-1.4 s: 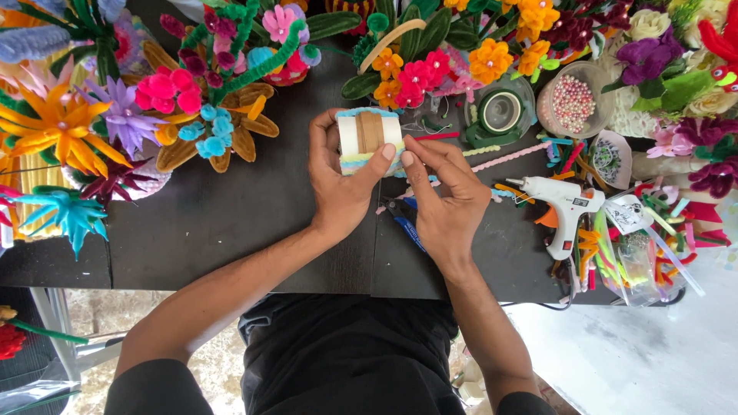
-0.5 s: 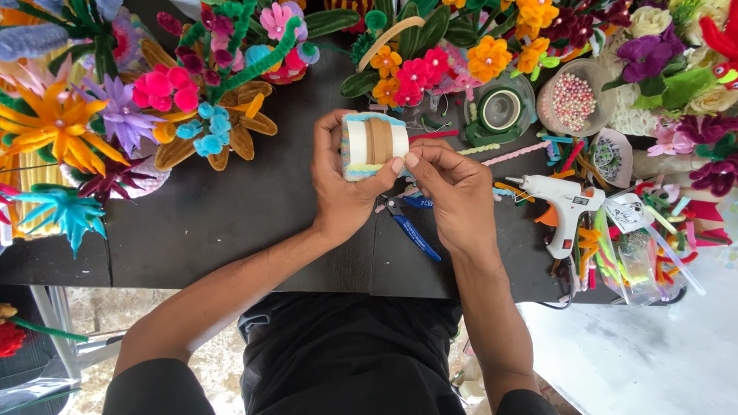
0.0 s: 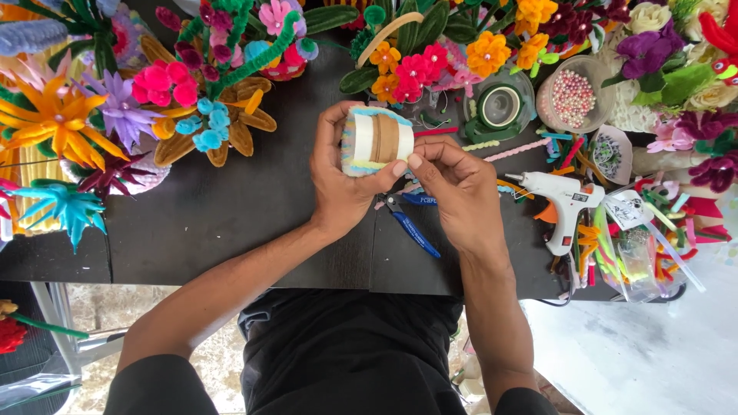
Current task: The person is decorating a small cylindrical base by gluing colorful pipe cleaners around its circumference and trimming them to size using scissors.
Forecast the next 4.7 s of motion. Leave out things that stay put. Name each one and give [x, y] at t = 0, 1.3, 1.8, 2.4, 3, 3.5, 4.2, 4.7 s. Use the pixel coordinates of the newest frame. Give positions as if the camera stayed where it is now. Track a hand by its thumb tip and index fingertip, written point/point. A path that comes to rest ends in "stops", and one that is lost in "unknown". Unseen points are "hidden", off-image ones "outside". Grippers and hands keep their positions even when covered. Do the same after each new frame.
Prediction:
white cylindrical base with pastel stripes: [377, 141] [385, 156] [386, 148] [367, 142] [388, 152] [382, 144] [379, 144] [386, 158]
light blue twisted pipe cleaner: [428, 182] [428, 182] [446, 179] [449, 138] [538, 139] [402, 180] [404, 203] [404, 216]
left hand: [405, 163]/[357, 103] [373, 135]/[397, 122] [396, 153]/[398, 111] [360, 134]/[393, 112] [394, 161]/[401, 130] [404, 159]/[393, 111] [403, 149]/[391, 116] [412, 167]/[405, 137]
right hand: [413, 159]/[408, 164] [428, 174]/[426, 169] [429, 176]/[429, 168] [459, 153]/[455, 140] [541, 135]/[551, 144] [403, 174]/[408, 162] [403, 177]/[407, 166] [407, 152]/[400, 144]

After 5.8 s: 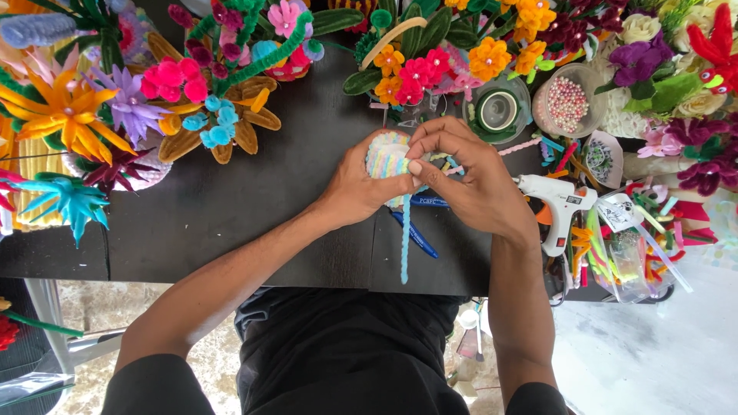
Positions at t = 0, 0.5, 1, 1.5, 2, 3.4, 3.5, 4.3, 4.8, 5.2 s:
white cylindrical base with pastel stripes: [393, 165] [394, 164] [393, 164] [394, 161] [382, 149] stops
light blue twisted pipe cleaner: [406, 222] [407, 218] [408, 217] [411, 214] [402, 185] [437, 185] [435, 180] [439, 168] stops
left hand: [412, 185]/[408, 145] [409, 187]/[405, 144] [417, 192]/[408, 139] [420, 191]/[408, 130] [404, 150]/[391, 117] [405, 165]/[389, 124] [404, 160]/[387, 122] [402, 157]/[381, 122] [403, 157]/[380, 120] [401, 161]/[376, 125]
right hand: [412, 163]/[408, 160] [412, 163]/[408, 164] [411, 173]/[406, 168] [409, 175]/[405, 169] [405, 194]/[411, 191] [410, 238]/[440, 197] [409, 239]/[440, 200] [430, 228]/[410, 208] [429, 224]/[407, 213] [429, 221]/[405, 221]

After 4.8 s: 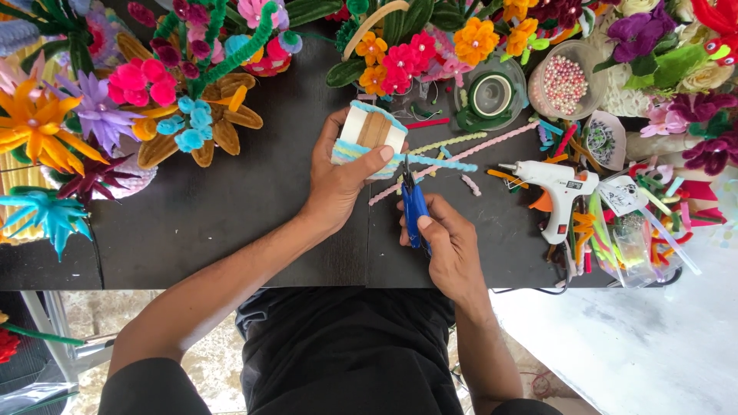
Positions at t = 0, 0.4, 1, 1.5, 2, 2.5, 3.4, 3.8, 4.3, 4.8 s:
white cylindrical base with pastel stripes: [370, 139] [373, 141] [376, 143] [362, 132] [365, 136] [363, 136] [373, 144] [356, 134] [347, 130] [336, 125]
blue-handled cutters: [414, 207] [414, 209] [416, 211] [406, 222] [399, 219] stops
light blue twisted pipe cleaner: [429, 161] [429, 164] [429, 167] [403, 178] stops
pink twisted pipe cleaner: [455, 158] [455, 158] [455, 158] [455, 158] [455, 158] [455, 158] [455, 158] [457, 154] [455, 157] [438, 161]
left hand: [391, 151]/[367, 113] [390, 154]/[365, 118] [391, 158]/[367, 120] [377, 142]/[354, 110] [390, 153]/[348, 108] [394, 154]/[350, 107] [384, 163]/[361, 108] [360, 150]/[353, 91] [356, 149]/[339, 89] [349, 130]/[333, 81]
right hand: [423, 219]/[400, 208] [422, 215]/[399, 215] [419, 214]/[394, 224] [401, 240]/[419, 201] [410, 190]/[413, 176] [398, 163]/[398, 154] [404, 173]/[402, 175] [412, 175]/[404, 168] [433, 158]/[435, 152] [441, 160]/[441, 160]

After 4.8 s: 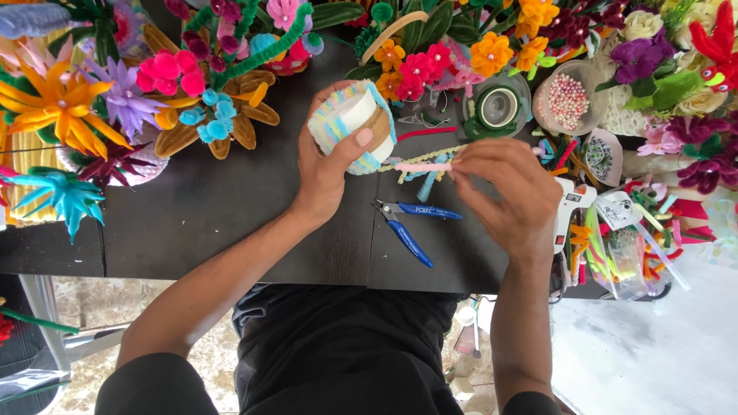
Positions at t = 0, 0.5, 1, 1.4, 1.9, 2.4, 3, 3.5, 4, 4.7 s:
white cylindrical base with pastel stripes: [353, 127] [374, 135] [371, 133] [372, 139] [385, 158] [387, 163] [389, 165] [378, 144] [380, 146] [369, 133]
pink twisted pipe cleaner: [451, 167] [467, 143] [436, 189] [407, 183] [415, 226] [414, 229] [414, 231] [402, 178] [404, 179] [422, 176]
left hand: [366, 133]/[351, 85] [400, 156]/[375, 95] [398, 148]/[373, 97] [402, 148]/[378, 104] [410, 169]/[400, 128] [414, 180]/[404, 139] [417, 179]/[405, 139] [390, 138]/[387, 121] [401, 149]/[392, 123] [383, 136]/[370, 110]
right hand: [451, 167]/[452, 166] [463, 138]/[473, 142] [413, 171]/[413, 166] [400, 183]/[400, 177] [406, 151]/[397, 144] [408, 156]/[401, 147] [403, 159]/[401, 152] [401, 180]/[404, 183] [402, 182]/[405, 179] [407, 252]/[436, 206]

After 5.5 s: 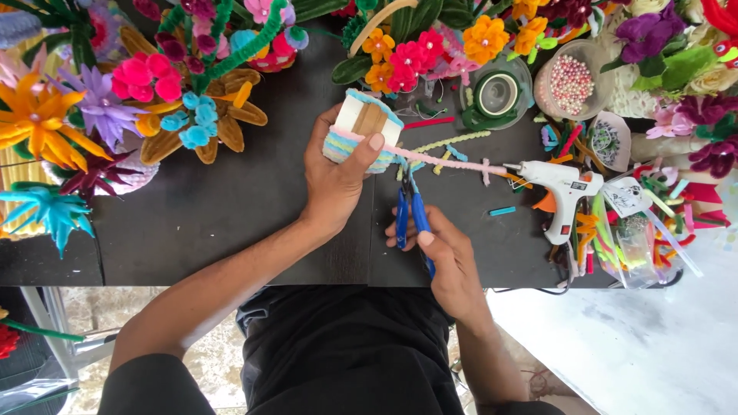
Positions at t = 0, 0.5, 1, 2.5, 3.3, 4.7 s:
white cylindrical base with pastel stripes: [363, 130] [364, 132] [366, 133] [369, 137] [365, 125] [390, 160]
blue-handled cutters: [411, 212] [408, 209] [409, 208] [414, 209] [393, 223] [388, 223]
pink twisted pipe cleaner: [429, 159] [427, 158] [429, 159] [447, 159] [433, 178] [433, 178]
left hand: [380, 138]/[356, 110] [380, 141]/[356, 110] [382, 143]/[356, 111] [387, 147]/[359, 114] [378, 131]/[361, 98] [411, 164]/[407, 150]
right hand: [425, 232]/[396, 214] [420, 226]/[392, 211] [420, 223]/[391, 211] [425, 221]/[395, 225] [382, 241]/[412, 204] [413, 189]/[405, 186]

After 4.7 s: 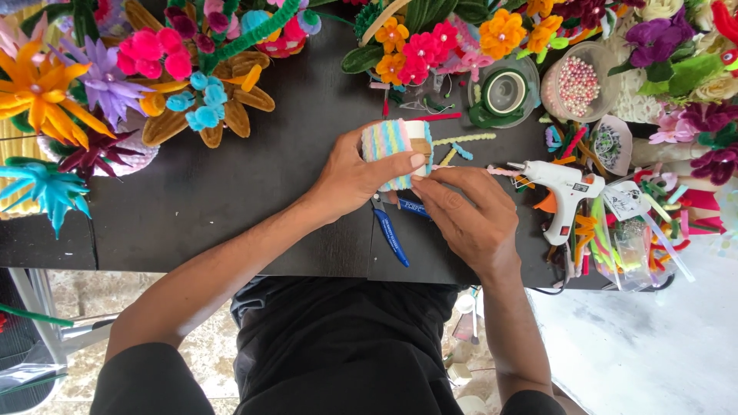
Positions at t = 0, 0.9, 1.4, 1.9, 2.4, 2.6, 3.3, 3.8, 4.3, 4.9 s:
white cylindrical base with pastel stripes: [398, 153] [399, 158] [398, 160] [404, 161] [377, 116] [380, 117] [379, 126] stops
pale yellow twisted pipe cleaner: [453, 139] [453, 139] [453, 139] [453, 139] [453, 139] [439, 143] [440, 138] [455, 159] [471, 163] [467, 163]
left hand: [420, 159]/[415, 144] [430, 162]/[413, 166] [432, 165]/[412, 165] [420, 166]/[414, 140] [381, 123]/[379, 104] [385, 117]/[393, 106] [372, 104]/[386, 109] [372, 108]/[378, 116] [382, 122]/[386, 100] [359, 93]/[385, 110]
right hand: [420, 184]/[413, 181] [420, 190]/[418, 190] [431, 188]/[416, 188] [427, 187]/[418, 190] [494, 131]/[496, 124] [449, 147]/[446, 137] [451, 145]/[447, 144] [468, 167]/[462, 162] [490, 175]/[490, 169] [483, 173]/[476, 168]

